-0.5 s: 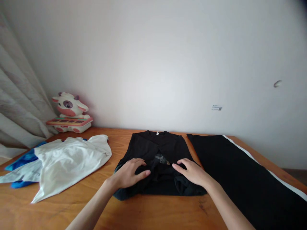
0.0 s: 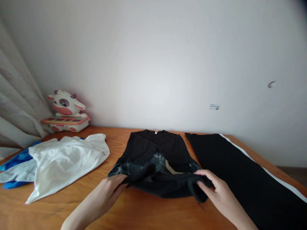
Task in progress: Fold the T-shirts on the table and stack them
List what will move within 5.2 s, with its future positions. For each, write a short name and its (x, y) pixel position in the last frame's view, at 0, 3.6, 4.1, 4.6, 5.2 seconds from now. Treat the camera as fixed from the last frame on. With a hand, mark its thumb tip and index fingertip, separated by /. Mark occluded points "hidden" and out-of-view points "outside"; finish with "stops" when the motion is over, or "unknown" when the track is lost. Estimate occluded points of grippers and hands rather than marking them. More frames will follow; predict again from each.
black T-shirt with gray print: (158, 165) (154, 197) (157, 195) (157, 184) (156, 182)
right hand: (198, 180)/(194, 176) (218, 200)/(215, 195) (205, 160)/(205, 161) (193, 152)/(189, 149) (161, 157)/(160, 151)

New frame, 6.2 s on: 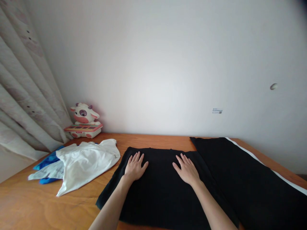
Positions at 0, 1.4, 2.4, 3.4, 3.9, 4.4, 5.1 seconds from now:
left hand: (147, 162)/(144, 154) (133, 160)/(134, 156) (133, 159)/(134, 158) (179, 171)/(173, 159) (137, 156)/(133, 150) (150, 162)/(150, 154) (157, 180)/(163, 166)
right hand: (174, 163)/(177, 156) (192, 162)/(194, 156) (184, 161)/(191, 154) (186, 160)/(191, 155) (187, 159)/(194, 155) (189, 160)/(187, 158) (154, 171)/(155, 163)

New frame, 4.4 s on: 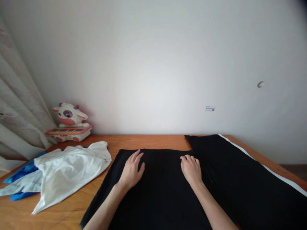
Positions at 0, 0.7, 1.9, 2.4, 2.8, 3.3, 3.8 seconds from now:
left hand: (144, 165)/(144, 156) (152, 184)/(158, 168) (168, 188)/(166, 173) (137, 186)/(139, 171) (121, 186)/(124, 175) (181, 227)/(179, 197) (138, 214)/(143, 190)
right hand: (185, 160)/(183, 158) (149, 174)/(150, 165) (188, 183)/(192, 172) (188, 183)/(192, 172) unknown

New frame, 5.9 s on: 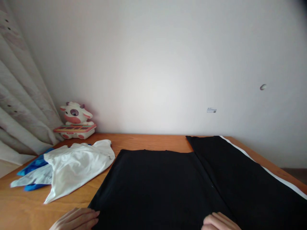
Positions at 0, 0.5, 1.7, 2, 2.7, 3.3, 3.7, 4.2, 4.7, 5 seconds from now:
black T-shirt with gray print: (156, 192) (153, 196) (167, 188) (183, 188) outside outside (202, 159) stops

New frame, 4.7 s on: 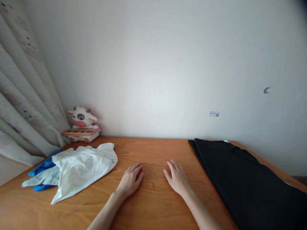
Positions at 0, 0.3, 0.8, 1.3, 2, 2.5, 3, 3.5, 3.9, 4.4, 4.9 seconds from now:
white T-shirt with dark print: (82, 168) (82, 168) (84, 167) (84, 167) (125, 175) (151, 171) (151, 172) (149, 172) (154, 165) (151, 177) (150, 177)
left hand: (141, 173)/(144, 167) (142, 176)/(145, 171) (100, 165)/(91, 165) (101, 160)/(102, 161) (149, 188)/(152, 179) (137, 170)/(138, 170) (137, 170)/(132, 162) (143, 176)/(141, 178) (134, 164)/(138, 164) (145, 180)/(143, 165) (130, 170)/(130, 161)
right hand: (165, 170)/(164, 164) (166, 173)/(166, 167) (166, 175)/(165, 172) (166, 174)/(165, 171) (158, 179)/(159, 183) (189, 162)/(189, 163) (172, 168)/(179, 158) (171, 173)/(172, 171) (180, 161)/(173, 164) (156, 184)/(163, 161) (173, 164)/(175, 170)

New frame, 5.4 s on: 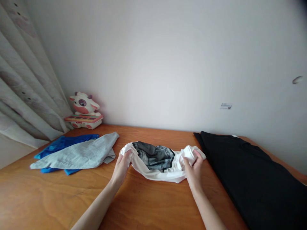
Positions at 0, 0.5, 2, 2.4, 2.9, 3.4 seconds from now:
left hand: (130, 150)/(132, 149) (120, 148)/(120, 145) (132, 150)/(133, 152) (144, 173)/(149, 169) (146, 171)/(150, 164) (138, 161)/(139, 162)
right hand: (185, 156)/(194, 151) (189, 155)/(190, 154) (185, 158)/(185, 150) (174, 160)/(176, 159) (195, 154)/(195, 154) (176, 162)/(176, 155)

